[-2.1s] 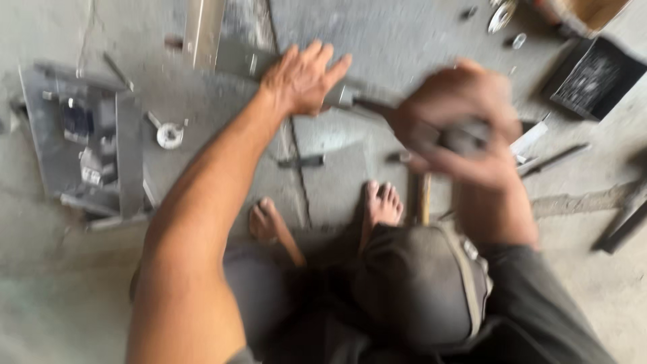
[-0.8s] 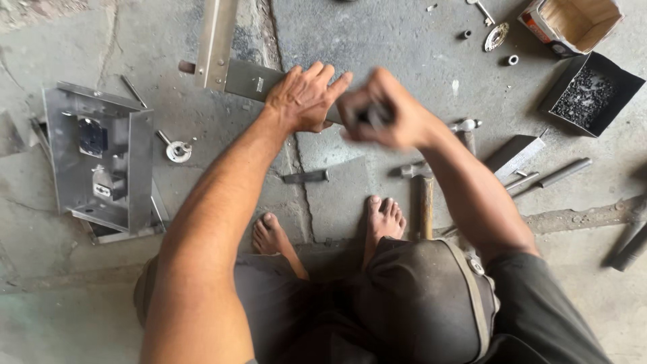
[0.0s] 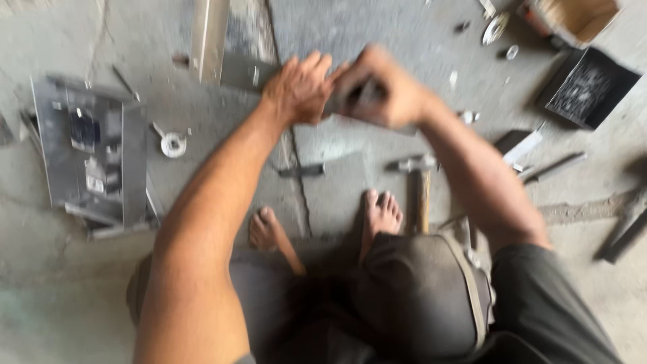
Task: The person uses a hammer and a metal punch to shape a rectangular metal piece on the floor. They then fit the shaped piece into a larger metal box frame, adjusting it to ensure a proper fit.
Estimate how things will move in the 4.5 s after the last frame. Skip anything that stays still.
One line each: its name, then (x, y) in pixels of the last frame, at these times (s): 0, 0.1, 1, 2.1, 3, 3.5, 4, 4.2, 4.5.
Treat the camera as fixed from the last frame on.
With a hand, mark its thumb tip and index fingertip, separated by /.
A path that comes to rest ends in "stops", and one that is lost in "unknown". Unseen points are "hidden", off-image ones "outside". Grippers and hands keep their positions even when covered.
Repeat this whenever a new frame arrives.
T-shaped slotted steel bar: (300, 89) (302, 85) (303, 91) (296, 87) (299, 93) (298, 85) (306, 85) (317, 85) (355, 91)
hand file with round handle: (359, 96) (389, 113) (435, 115) (395, 108) (365, 110) (353, 117) (368, 96) (508, 157) (457, 174)
left hand: (322, 104)/(344, 62) (323, 106)/(348, 52) (319, 107)/(347, 65) (318, 118)/(340, 65) (316, 115)/(338, 54) (323, 103)/(344, 44) (325, 105)/(349, 54) (345, 111)/(352, 70) (380, 106)/(391, 67)
right hand: (359, 112)/(367, 100) (359, 139)/(379, 136) (532, 145)/(529, 151) (486, 136)/(475, 129) (341, 121)/(346, 104) (350, 132)/(359, 118) (360, 105)/(367, 89) (510, 146)/(528, 125) (466, 111)/(487, 97)

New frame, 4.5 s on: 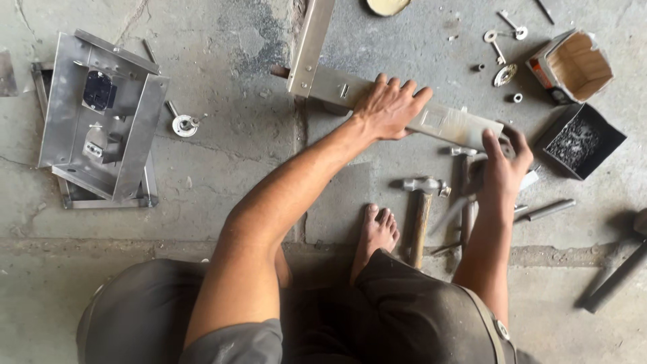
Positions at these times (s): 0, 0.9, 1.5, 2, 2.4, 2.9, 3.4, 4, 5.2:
T-shaped slotted steel bar: (384, 105) (379, 93) (390, 87) (401, 94) (403, 92) (397, 89) (398, 94) (402, 69) (419, 88)
hand file with round handle: (470, 192) (476, 184) (409, 177) (425, 164) (408, 93) (348, 75) (412, 76) (340, 71) (393, 102)
left hand: (404, 124)/(422, 90) (337, 116)/(332, 60) (329, 118)/(315, 60) (324, 95)/(329, 71) (322, 92)/(328, 75) (325, 90)/(328, 74) (329, 89)/(329, 74) (339, 95)/(334, 75) (353, 96)/(362, 67)
right hand: (488, 137)/(506, 129) (519, 167)/(506, 179) (405, 172)/(413, 183) (454, 168)/(468, 157) (453, 103)/(476, 111) (396, 84)/(400, 84) (460, 64)/(472, 61) (320, 87)/(333, 71) (375, 84)/(390, 63)

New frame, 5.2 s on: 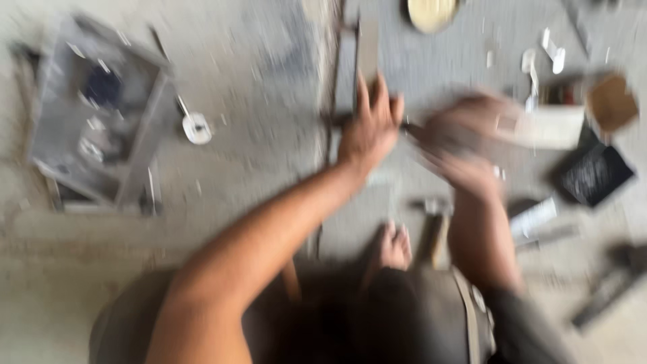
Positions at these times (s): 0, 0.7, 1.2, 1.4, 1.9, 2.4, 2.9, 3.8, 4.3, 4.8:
T-shaped slotted steel bar: (457, 124) (450, 128) (454, 125) (455, 132) (447, 137) (457, 145) (448, 135) (459, 139) (448, 142) (459, 127)
hand file with round handle: (430, 136) (460, 155) (428, 117) (459, 144) (432, 149) (459, 176) (440, 152) (497, 136) (519, 148) (466, 151)
left hand: (385, 122)/(398, 92) (375, 122)/(378, 102) (378, 118)/(381, 97) (371, 125)/(394, 101) (386, 138)/(393, 103) (392, 154)/(382, 121) (387, 146)/(385, 106) (392, 144)/(385, 112) (382, 137)/(378, 117) (382, 125)/(385, 101)
right hand: (415, 116)/(431, 95) (368, 140)/(379, 119) (419, 143)/(440, 131) (470, 88)/(469, 90) (411, 128)/(412, 114) (428, 167)/(427, 146) (421, 144)/(431, 137) (448, 144)/(445, 139) (441, 149)/(449, 141) (444, 195)/(451, 185)

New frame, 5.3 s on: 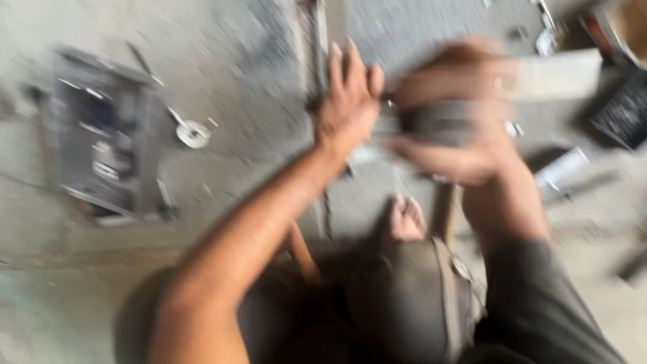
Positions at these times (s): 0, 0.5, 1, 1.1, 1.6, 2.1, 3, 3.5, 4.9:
T-shaped slotted steel bar: (450, 87) (444, 96) (435, 100) (436, 98) (421, 107) (417, 109) (419, 104) (425, 100) hidden
hand file with round handle: (425, 114) (433, 118) (474, 138) (533, 169) (471, 291) stops
ball-peen hammer with light wooden handle: (446, 207) (446, 207) (446, 207) (446, 207) (450, 214) (459, 172) (416, 143) (415, 149) (415, 133)
left hand: (362, 107)/(369, 62) (368, 100)/(370, 70) (355, 115)/(357, 79) (370, 117)/(360, 74) (330, 129)/(343, 79) (333, 97)/(329, 70) (342, 101)/(344, 60) (321, 103)/(345, 70) unknown
right hand: (394, 151)/(398, 129) (398, 136)/(410, 123) (437, 127)/(437, 108) (472, 181)/(474, 157) (437, 231)/(457, 215) (449, 207)/(476, 171) (413, 182)/(423, 144) (410, 185)/(416, 144) (406, 177)/(411, 139)

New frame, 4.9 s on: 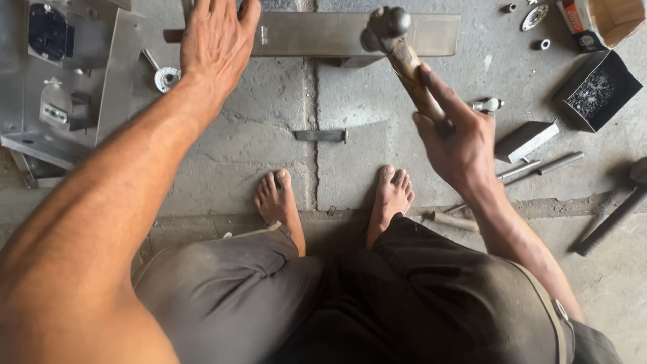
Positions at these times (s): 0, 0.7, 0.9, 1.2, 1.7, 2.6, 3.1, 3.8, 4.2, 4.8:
T-shaped slotted steel bar: hidden (324, 37) (326, 31) outside outside (417, 66) (532, 60) (513, 91) (475, 33) (480, 43)
ball-peen hammer with light wooden handle: (419, 86) (463, 103) (454, 171) (418, 186) stops
rectangular steel anvil block: (354, 62) (354, 62) (354, 62) (354, 62) outside (504, 13) stops
steel box panel with lock mechanism: (55, 69) (55, 69) (55, 69) (55, 69) (55, 69) (55, 69) outside (326, 29) (348, 20) (348, 20)
short flat steel punch: (321, 135) (321, 135) (321, 135) (321, 135) (321, 135) (321, 135) (321, 135) (285, 130) (264, 127) (312, 160)
right hand: (419, 114)/(430, 65) (448, 133)/(468, 96) (441, 180)/(444, 173) (395, 106)/(436, 78) (395, 45)/(425, 17) (410, 80)/(382, 53) (512, 110)/(562, 60) (491, 126)/(545, 76) (461, 65)/(501, 0) (467, 80)/(500, 20)

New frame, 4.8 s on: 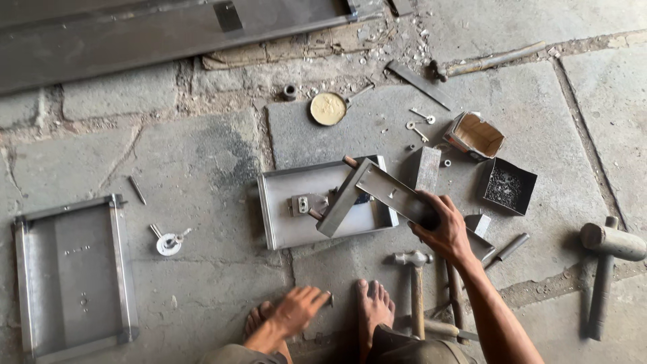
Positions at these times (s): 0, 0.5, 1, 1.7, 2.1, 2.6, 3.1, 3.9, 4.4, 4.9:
T-shaped slotted steel bar: (412, 205) (368, 191) (347, 186) (346, 190) (331, 187) (313, 196) (330, 194) (321, 197) (319, 197) (330, 196)
steel box panel with lock mechanism: (328, 202) (328, 202) (330, 210) (331, 208) (327, 207) (307, 214) (314, 216) stops
left hand: (309, 307)/(326, 292) (252, 229)/(255, 222) (276, 223)/(272, 214) (279, 225)/(277, 218) (275, 230)/(274, 223) (249, 229)/(238, 217) (256, 227)/(245, 212) (254, 228)/(244, 216) stops
right hand: (413, 227)/(419, 192) (374, 205)/(362, 178) (333, 206)/(326, 194) (311, 206)/(311, 202) (326, 201)/(323, 193) (378, 195)/(388, 183) (382, 198)/(391, 185) (380, 202)/(390, 186) (378, 204)/(399, 187) (380, 204)/(401, 188)

